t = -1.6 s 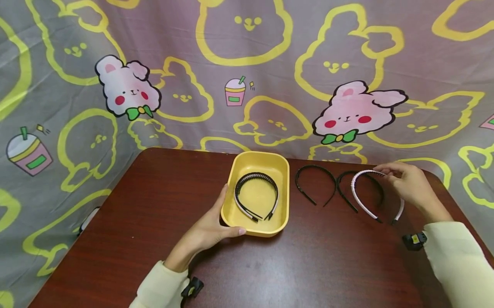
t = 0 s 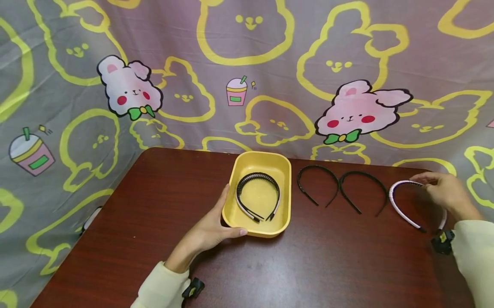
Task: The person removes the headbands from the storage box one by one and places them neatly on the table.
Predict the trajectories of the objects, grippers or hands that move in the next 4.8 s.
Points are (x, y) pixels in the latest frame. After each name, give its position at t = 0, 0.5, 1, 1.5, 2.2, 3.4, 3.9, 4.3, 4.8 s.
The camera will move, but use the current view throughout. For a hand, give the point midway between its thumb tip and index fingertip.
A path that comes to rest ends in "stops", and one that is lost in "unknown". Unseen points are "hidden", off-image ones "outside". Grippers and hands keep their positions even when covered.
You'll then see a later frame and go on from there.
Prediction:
right hand: (423, 183) (422, 182) (421, 183) (420, 182) (415, 177) (363, 170) (339, 168) (321, 168) (296, 172)

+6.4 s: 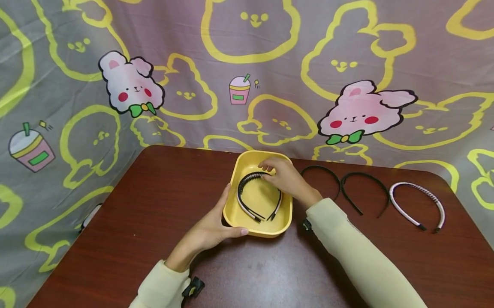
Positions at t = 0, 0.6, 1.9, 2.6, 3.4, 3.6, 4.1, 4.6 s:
black toothed headband: (259, 194) (259, 194) (259, 194) (260, 191) (274, 186) (284, 188) (308, 196) (322, 207)
right hand: (259, 172) (258, 173) (261, 174) (261, 169) (280, 161) (290, 163) (312, 170) (328, 182)

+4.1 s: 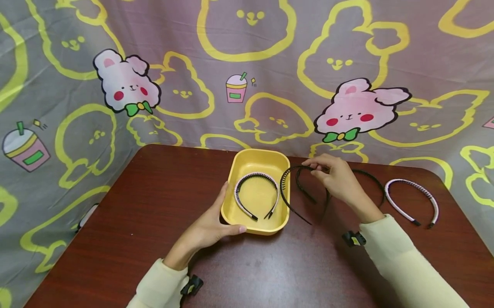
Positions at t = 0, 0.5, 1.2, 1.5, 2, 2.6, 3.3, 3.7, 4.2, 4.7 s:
black toothed headband: (305, 193) (319, 204) (325, 222) (324, 228) stops
right hand: (309, 168) (324, 180) (330, 198) (329, 203) (328, 207) (328, 208) (328, 209) (329, 209) (326, 204) (308, 188)

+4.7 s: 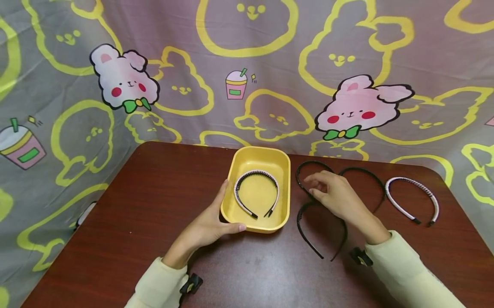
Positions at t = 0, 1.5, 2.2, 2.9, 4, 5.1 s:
right hand: (308, 187) (259, 170) stops

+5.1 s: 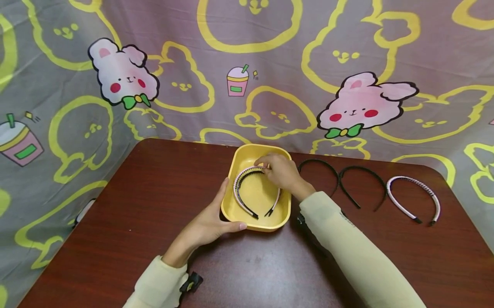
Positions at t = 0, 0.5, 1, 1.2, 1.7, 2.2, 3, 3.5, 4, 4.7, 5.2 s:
pale pink headband: (257, 191) (257, 187) (260, 184) (262, 183) (271, 180) (283, 182) (324, 194) (346, 205) (363, 218) (376, 231) (382, 237)
right hand: (258, 168) (259, 164) (265, 160) (268, 157) (278, 155) (291, 157) (333, 169) (356, 181) (371, 193) (382, 204) (386, 210)

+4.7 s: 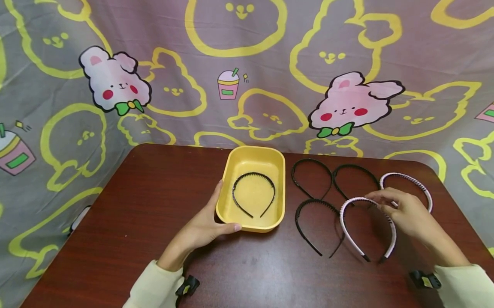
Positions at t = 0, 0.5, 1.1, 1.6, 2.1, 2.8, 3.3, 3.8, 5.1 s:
pale pink headband: (368, 228) (374, 234) stops
right hand: (374, 201) (378, 207) (380, 211) (377, 212) (376, 210) (374, 208) (367, 195) (344, 185) (284, 170)

